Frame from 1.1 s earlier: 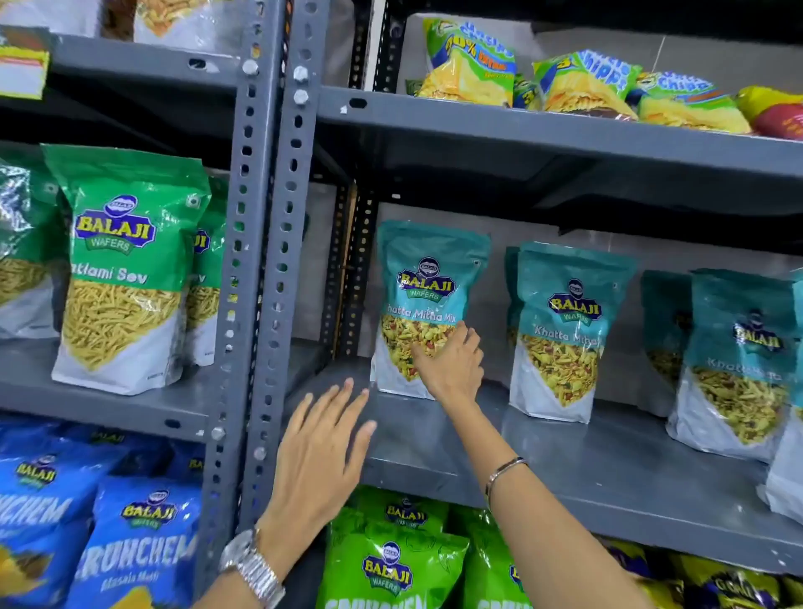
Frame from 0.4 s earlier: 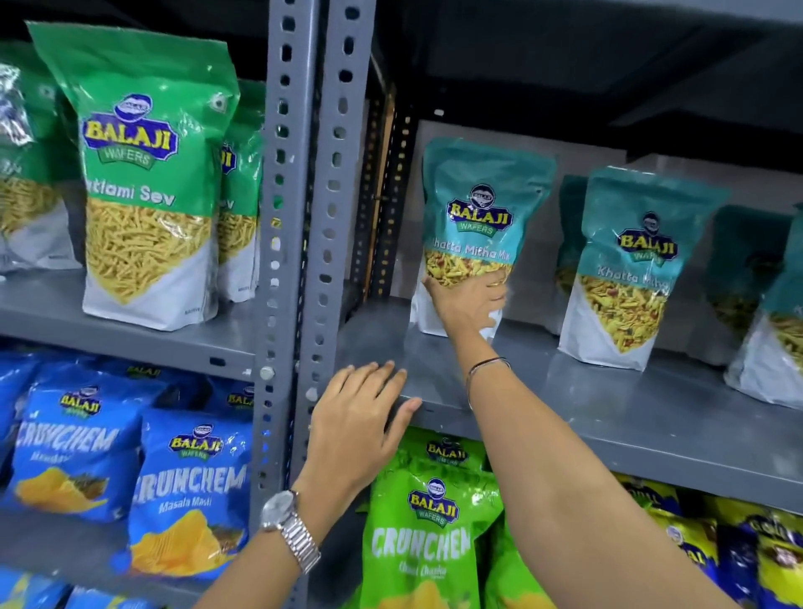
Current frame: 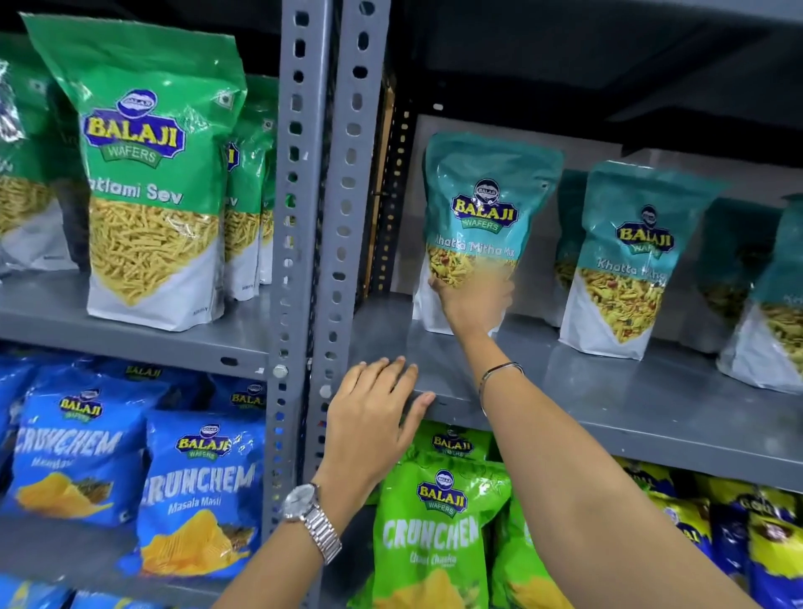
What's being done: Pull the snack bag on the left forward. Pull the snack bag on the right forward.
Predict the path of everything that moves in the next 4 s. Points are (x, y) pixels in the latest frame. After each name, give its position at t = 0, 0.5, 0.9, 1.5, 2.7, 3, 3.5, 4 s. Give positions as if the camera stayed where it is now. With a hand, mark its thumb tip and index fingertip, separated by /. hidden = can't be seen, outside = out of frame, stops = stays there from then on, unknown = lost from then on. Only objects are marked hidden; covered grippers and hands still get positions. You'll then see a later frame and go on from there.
teal Balaji Khatta Mitha Mix bag: (479, 236) (492, 247) (498, 250) (499, 250) (491, 249) stops
teal Balaji Khatta Mitha Mix bag: (631, 261) (631, 261) (631, 261) (631, 261) (631, 261) (631, 261) (633, 262) (656, 268)
left hand: (424, 387)/(406, 367) (423, 391)/(402, 375) (427, 396)/(401, 384) (428, 398)/(401, 385) (631, 420)/(610, 385) (625, 423)/(594, 405) (640, 419)/(598, 399) (620, 431)/(585, 406)
right hand: (430, 276)/(510, 269) (434, 294)/(532, 283) (434, 303)/(544, 293) (435, 307)/(545, 296) (654, 307)/(719, 317) (611, 299)/(679, 292) (595, 295)/(667, 297) (613, 313)/(686, 309)

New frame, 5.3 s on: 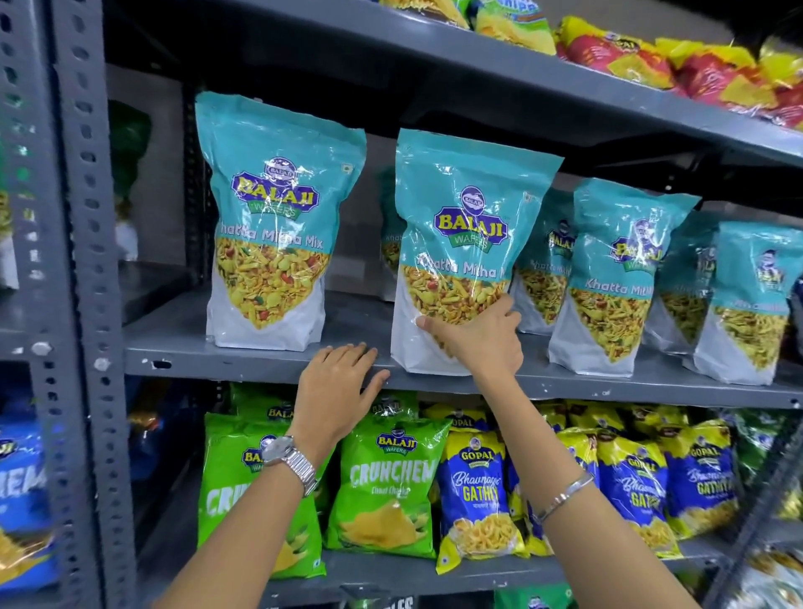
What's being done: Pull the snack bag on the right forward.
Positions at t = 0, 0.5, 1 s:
right hand: (421, 313)/(504, 295) (415, 308)/(494, 293) (410, 306)/(487, 290)

